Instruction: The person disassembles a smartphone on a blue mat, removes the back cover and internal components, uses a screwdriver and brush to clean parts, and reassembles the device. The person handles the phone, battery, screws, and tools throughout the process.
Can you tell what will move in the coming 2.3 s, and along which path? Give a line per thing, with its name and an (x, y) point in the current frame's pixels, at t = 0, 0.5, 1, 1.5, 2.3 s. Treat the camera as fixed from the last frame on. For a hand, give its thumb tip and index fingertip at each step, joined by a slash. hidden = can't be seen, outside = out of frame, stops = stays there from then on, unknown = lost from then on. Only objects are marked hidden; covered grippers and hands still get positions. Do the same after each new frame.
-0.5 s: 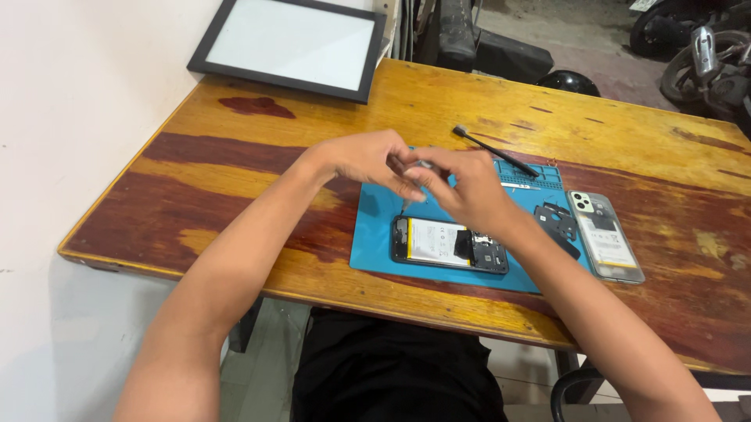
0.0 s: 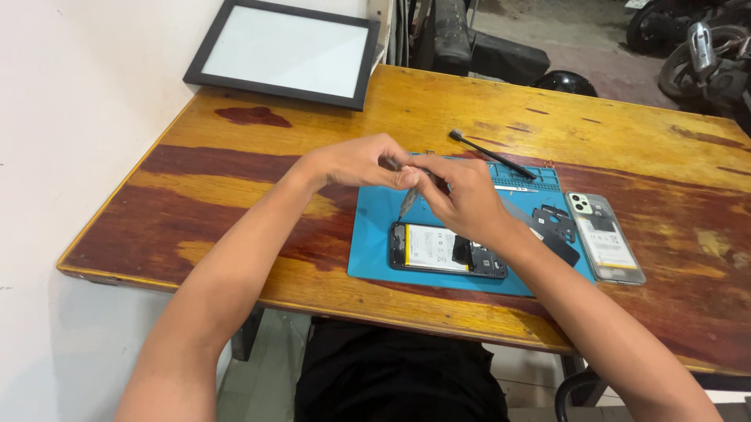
silver precision screwdriver: (412, 195) (412, 197) (422, 197) (429, 195) (430, 192)
left hand: (410, 183)/(401, 191) (411, 188)/(417, 186) (427, 189)/(413, 179) (411, 174)/(407, 176) (398, 187)/(399, 180)
right hand: (412, 177)/(407, 162) (414, 178)/(409, 165) (428, 170)/(423, 166) (437, 165)/(432, 173) (438, 163)/(433, 172)

